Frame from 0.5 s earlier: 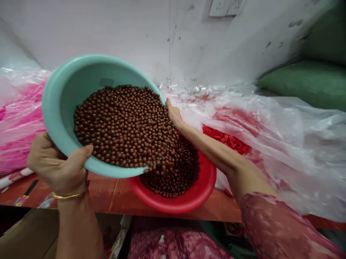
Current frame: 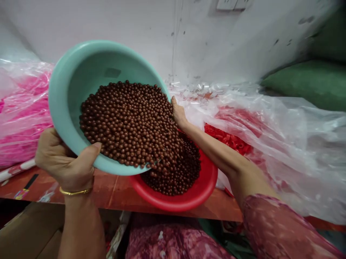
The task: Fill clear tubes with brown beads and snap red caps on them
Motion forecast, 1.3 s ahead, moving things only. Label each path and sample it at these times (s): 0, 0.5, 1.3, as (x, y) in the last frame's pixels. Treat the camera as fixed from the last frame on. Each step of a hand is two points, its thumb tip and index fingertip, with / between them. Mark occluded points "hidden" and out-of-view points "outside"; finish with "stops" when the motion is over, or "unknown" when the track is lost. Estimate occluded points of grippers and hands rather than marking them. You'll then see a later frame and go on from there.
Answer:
teal plastic basin of brown beads: (111, 109) (114, 107) (113, 97)
left hand: (102, 140)/(78, 147) (107, 141)/(82, 149) (106, 143)/(77, 161)

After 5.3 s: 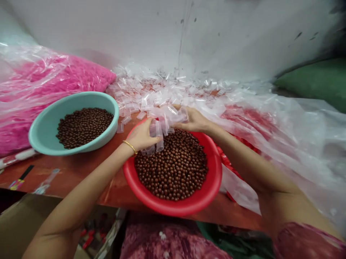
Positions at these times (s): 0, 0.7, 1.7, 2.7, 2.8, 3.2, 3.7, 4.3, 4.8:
bunch of clear plastic tubes: (163, 124) (164, 131) (153, 131) (158, 134) stops
clear plastic tube: hidden hidden hidden (156, 168) (160, 165) (173, 150) (175, 164) (172, 173) (167, 180)
red plastic cap: hidden hidden hidden (253, 145) (258, 147) (238, 147) (201, 155) (177, 164) (172, 182)
left hand: (162, 138)/(156, 118) (155, 146)/(162, 145) unknown
right hand: (171, 128)/(167, 109) (205, 155)/(198, 152) (173, 143)/(168, 128) (250, 150)/(247, 149) (254, 153)/(251, 151) (232, 155)/(227, 153) (209, 154)/(211, 155) (186, 174)/(176, 161) (186, 192)/(175, 188)

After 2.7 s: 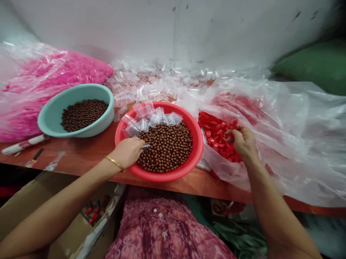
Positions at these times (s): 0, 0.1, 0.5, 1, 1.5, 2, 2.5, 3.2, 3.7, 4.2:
clear plastic tube: (145, 147) (149, 145) (157, 130) (155, 137) (154, 146) (150, 153) (156, 160) (134, 168) (70, 203) (146, 182)
red plastic cap: (234, 126) (236, 126) (213, 124) (177, 130) (158, 138) (150, 150) (161, 157) (139, 166) (74, 198) (148, 178)
left hand: (141, 147)/(142, 149) (146, 146)/(148, 148) (160, 136)/(159, 132) (159, 145)/(160, 134) (158, 150)/(159, 143) (160, 157)/(157, 154) (161, 164)/(158, 163) (144, 167)/(139, 167) (89, 188)/(81, 197) (152, 182)/(147, 183)
right hand: (231, 130)/(229, 130) (232, 132)/(231, 131) (207, 131)/(205, 131) (182, 127)/(186, 131) (164, 146)/(157, 136) (163, 159)/(150, 151) (162, 130)/(151, 137) (182, 126)/(173, 127) (212, 141)/(211, 142) (151, 166)/(135, 156)

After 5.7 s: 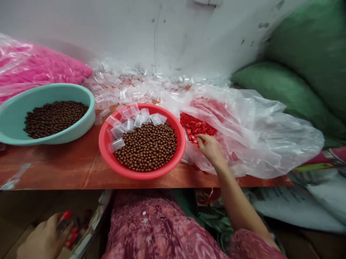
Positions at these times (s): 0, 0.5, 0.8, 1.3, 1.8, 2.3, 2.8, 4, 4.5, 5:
clear plastic tube: hidden hidden hidden (120, 132) (133, 133) (138, 135) (144, 137) (139, 147) (138, 148) (138, 151)
red plastic cap: hidden hidden (203, 131) (181, 138) (177, 132) (179, 131) (176, 130) (147, 129) (134, 136) (137, 141)
right hand: (198, 139)/(194, 138) (195, 136)/(195, 137) (202, 132)/(199, 129) (185, 138)/(176, 137) (178, 137)/(175, 139) (179, 137)/(175, 140) (180, 136)/(175, 138) (151, 137)/(144, 133) (143, 144)/(132, 135) (141, 151)/(138, 143)

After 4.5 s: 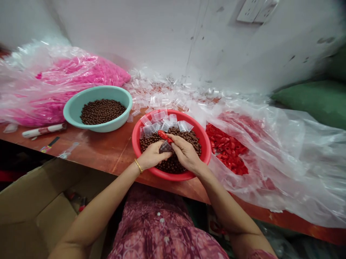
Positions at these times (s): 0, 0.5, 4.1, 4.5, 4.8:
clear plastic tube: hidden hidden (158, 136) (169, 137) (170, 139)
red plastic cap: hidden hidden (209, 142) (207, 141) (199, 140)
left hand: (173, 153)/(171, 148) (172, 155)/(172, 151) (153, 141)/(154, 145) (169, 143)/(170, 140) (175, 146)/(171, 140)
right hand: (172, 144)/(163, 135) (169, 151)/(166, 143) (204, 145)/(202, 142) (201, 145)/(200, 141) (195, 143)/(192, 138)

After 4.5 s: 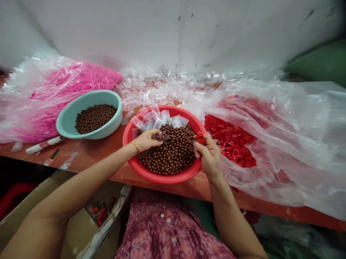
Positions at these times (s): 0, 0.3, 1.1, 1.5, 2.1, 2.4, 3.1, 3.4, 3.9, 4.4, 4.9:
clear plastic tube: (161, 137) (159, 140) (156, 144) (156, 150) (158, 158) (160, 163) hidden hidden hidden hidden hidden
red plastic cap: (201, 137) (192, 137) (170, 137) (158, 144) (164, 154) (163, 161) hidden hidden hidden hidden hidden
clear plastic tube: hidden (135, 135) (135, 135) (135, 135) (135, 135) (135, 135) (135, 135) (135, 135) (139, 130) (149, 134) (160, 139)
red plastic cap: hidden hidden hidden hidden hidden hidden hidden hidden hidden (197, 140) (191, 128)
left hand: (162, 143)/(163, 140) (163, 149)/(161, 141) (163, 152)/(160, 143) (162, 155)/(160, 152) (163, 163)/(160, 163) (162, 168)/(162, 163) (102, 192)/(105, 190) (119, 145)/(124, 142) (139, 131)/(136, 131) (155, 145)/(158, 148) (163, 147)/(163, 138)
right hand: (195, 142)/(193, 138) (188, 142)/(185, 135) (172, 142)/(166, 136) (161, 149)/(154, 138) (161, 132)/(154, 140) (148, 142)/(143, 130) (216, 136)/(214, 133) (216, 130)/(220, 127) (184, 133)/(186, 131) (196, 128)/(192, 128) (189, 132)/(188, 129)

